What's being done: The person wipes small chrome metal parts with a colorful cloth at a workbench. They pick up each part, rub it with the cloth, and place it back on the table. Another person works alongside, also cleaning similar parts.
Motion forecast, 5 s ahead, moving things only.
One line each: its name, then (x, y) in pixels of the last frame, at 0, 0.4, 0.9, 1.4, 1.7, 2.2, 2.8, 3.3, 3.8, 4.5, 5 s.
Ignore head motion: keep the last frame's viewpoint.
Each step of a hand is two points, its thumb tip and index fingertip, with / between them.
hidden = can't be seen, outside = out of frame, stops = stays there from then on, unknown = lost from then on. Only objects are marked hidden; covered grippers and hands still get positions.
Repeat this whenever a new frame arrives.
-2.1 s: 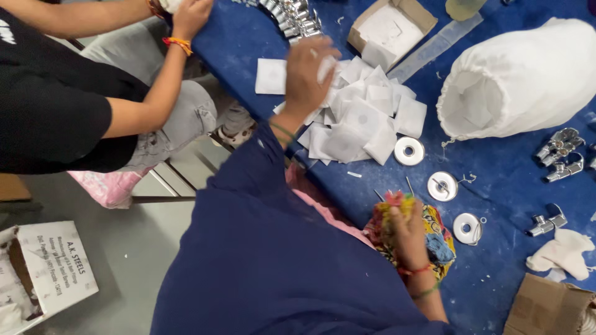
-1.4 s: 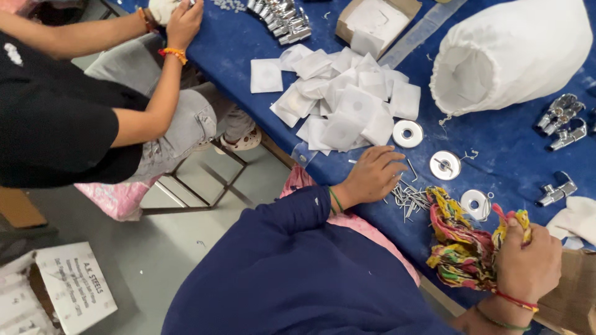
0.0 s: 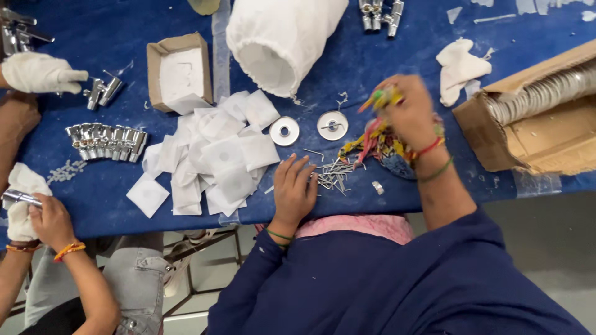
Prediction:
colorful patterned cloth: (384, 140) (381, 171) (372, 168) (376, 174) (376, 172) (369, 178) (377, 178) (382, 176) (381, 174) (362, 171) (372, 173)
chrome angle valve: hidden (322, 185) (287, 192) (298, 188) (290, 182) (302, 180) (314, 174) (328, 193) (342, 211) (303, 181) hidden
left hand: (316, 175)/(313, 163) (290, 157)/(317, 145) (279, 178)/(296, 153) (270, 179)/(296, 149) (260, 177)/(292, 147) (266, 165)/(312, 160) (325, 182)/(321, 167) (360, 205)/(356, 187) (357, 212)/(358, 194) (284, 168)/(297, 147) (288, 167)/(318, 152)
right hand: (384, 107)/(381, 94) (320, 167)/(310, 153) (296, 171)/(295, 166) (307, 184)/(306, 187) (305, 191)/(306, 182) (310, 182)/(312, 199) (335, 172)/(336, 158) (317, 203)/(312, 194) (316, 189)/(307, 180) (338, 155)/(321, 140) (306, 180)/(303, 175)

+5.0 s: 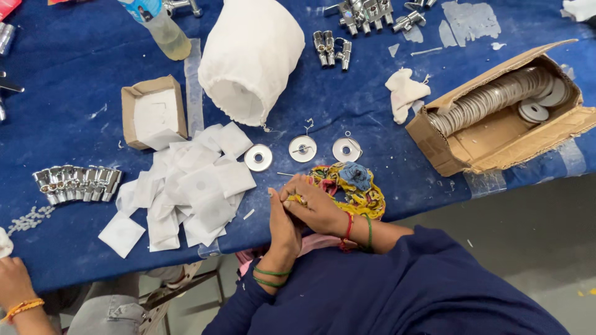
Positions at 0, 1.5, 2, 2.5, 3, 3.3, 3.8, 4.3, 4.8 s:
chrome angle valve: hidden (271, 209) (276, 207) (276, 211) hidden hidden hidden (251, 198) (233, 190)
left hand: (269, 191)/(296, 176) (236, 209)/(271, 193) (239, 200)/(277, 194) (261, 188)/(268, 189) (264, 190)/(278, 173) (270, 193)/(286, 179) (258, 191)/(283, 174) (217, 194)/(241, 176) (226, 195)/(231, 182)
right hand: (287, 201)/(284, 197) (283, 204)/(280, 205) (283, 212)/(287, 228) (299, 192)/(299, 190) (283, 210)/(268, 197) (286, 198)/(281, 185) (278, 202)/(272, 186) (297, 211)/(292, 201) (303, 190)/(299, 182)

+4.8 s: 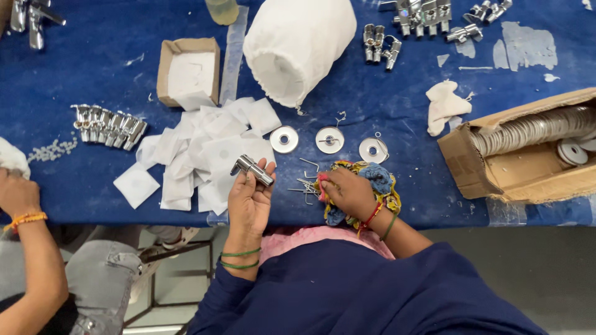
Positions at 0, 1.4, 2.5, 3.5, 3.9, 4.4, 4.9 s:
colorful patterned cloth: (368, 191) (345, 195) (369, 181) (396, 117) (378, 130) (387, 122) (367, 186)
chrome angle valve: (254, 170) (114, 135) (119, 130) stops
left hand: (247, 173)/(254, 161) (119, 140)/(106, 133) (261, 160)/(250, 143) (330, 205)/(325, 187) (324, 200)/(317, 183) (323, 200)/(318, 187) (328, 182)/(332, 169)
right hand: (323, 184)/(321, 176) (314, 182)/(312, 175) (385, 156)/(384, 152) (412, 58)/(422, 41) (376, 37)/(394, 24) (424, 36)/(424, 35) (348, 169)/(348, 150)

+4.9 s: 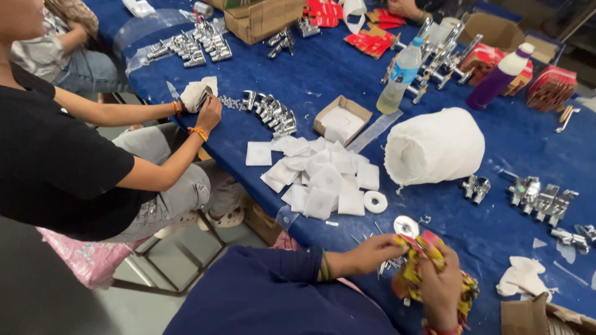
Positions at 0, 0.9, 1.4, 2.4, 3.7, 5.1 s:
colorful patterned cloth: (433, 274) (423, 243) (421, 250) (418, 251) (431, 263) (429, 261)
chrome angle valve: hidden (388, 218) (372, 229) (366, 220) hidden (362, 265)
left hand: (404, 248)/(411, 243) (378, 198)/(397, 204) (365, 196)/(387, 201) (357, 195)/(381, 210) (367, 280)/(375, 265) (371, 277)/(363, 271)
right hand: (426, 251)/(434, 238) (389, 215)/(396, 205) (382, 214)/(373, 215) (369, 222)/(359, 228) (358, 253)/(357, 240) (370, 231)/(365, 223)

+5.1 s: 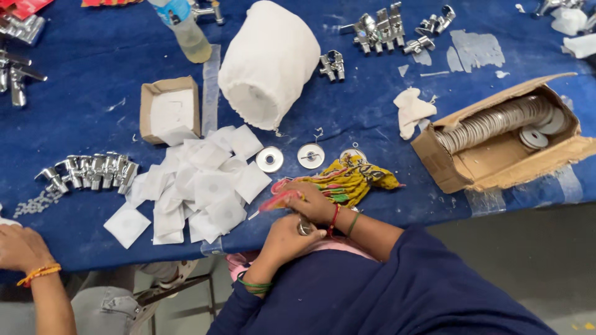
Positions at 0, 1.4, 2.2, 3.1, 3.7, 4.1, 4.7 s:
colorful patterned cloth: (346, 181) (330, 187) (338, 182) (369, 160) (345, 171) (344, 166) (376, 125)
chrome angle valve: (304, 226) (102, 178) hidden hidden hidden hidden (138, 167)
left hand: (318, 234)/(309, 231) (103, 186)/(92, 178) (253, 191)/(248, 186) (290, 193)/(279, 182) (289, 194)/(277, 183) (292, 195)/(280, 183) (298, 201)/(295, 191)
right hand: (285, 204)/(276, 199) (283, 194)/(281, 191) (282, 203)/(280, 186) (339, 165)/(333, 150) (326, 181)/(339, 155) (358, 155)/(358, 140) (405, 87)/(415, 78)

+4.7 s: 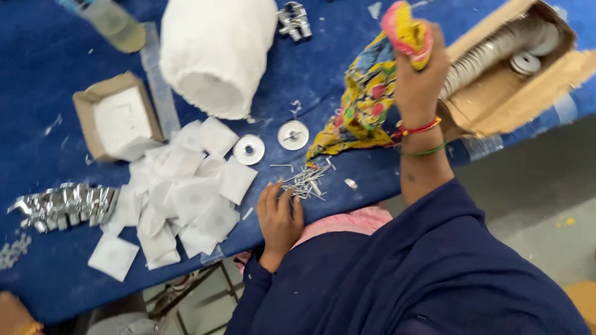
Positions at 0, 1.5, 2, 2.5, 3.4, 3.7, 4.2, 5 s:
colorful patterned cloth: (368, 98) (340, 73) (348, 150) (329, 166) (341, 174) (344, 173) (335, 178) (331, 168)
chrome angle valve: (301, 20) hidden hidden hidden (308, 164) hidden hidden (285, 172)
left hand: (297, 198)/(290, 189) (302, 202)/(298, 196) (312, 207)/(293, 190) (297, 195)/(286, 185) (319, 190)/(309, 176) (295, 169)/(319, 154) (258, 172)/(279, 148) (256, 176)/(260, 150)
right hand: (397, 42)/(408, 28) (346, 0)/outside (314, 170)/(308, 157) (286, 213)/(262, 201) (308, 164)/(293, 152) (314, 164)/(308, 160) (291, 186)/(269, 175) (289, 179)/(275, 165)

